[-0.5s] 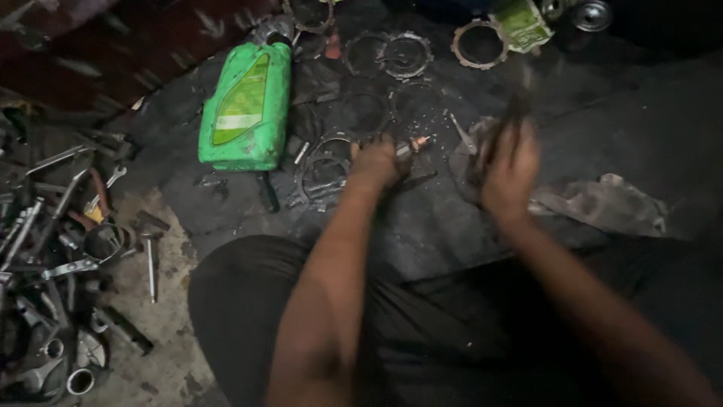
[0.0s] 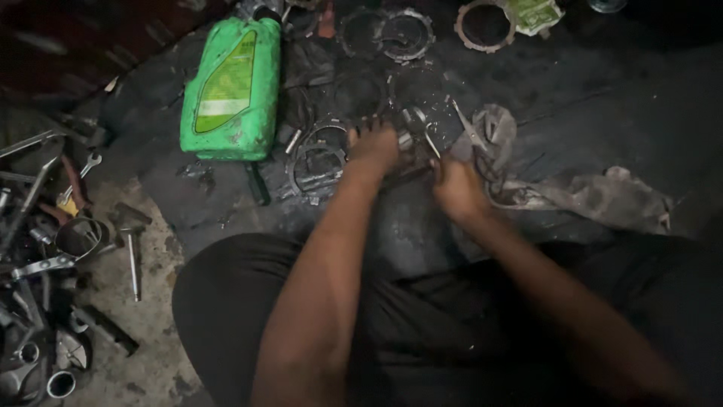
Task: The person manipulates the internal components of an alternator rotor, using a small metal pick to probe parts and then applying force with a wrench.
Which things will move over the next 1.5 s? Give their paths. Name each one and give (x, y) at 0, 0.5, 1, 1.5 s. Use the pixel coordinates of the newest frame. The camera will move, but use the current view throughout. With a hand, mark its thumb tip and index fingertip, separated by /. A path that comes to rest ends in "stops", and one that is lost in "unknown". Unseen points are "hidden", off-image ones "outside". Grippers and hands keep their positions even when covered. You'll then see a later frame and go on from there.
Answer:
metal hammer-like striking tool: (426, 135) (512, 50) (437, 155) (587, 133)
left hand: (409, 160)/(384, 120) (403, 146)/(377, 108) (422, 163)/(393, 123) (407, 174)/(389, 127)
right hand: (431, 154)/(437, 156) (486, 97)/(481, 104) (464, 177)/(466, 174) (499, 161)/(493, 155)

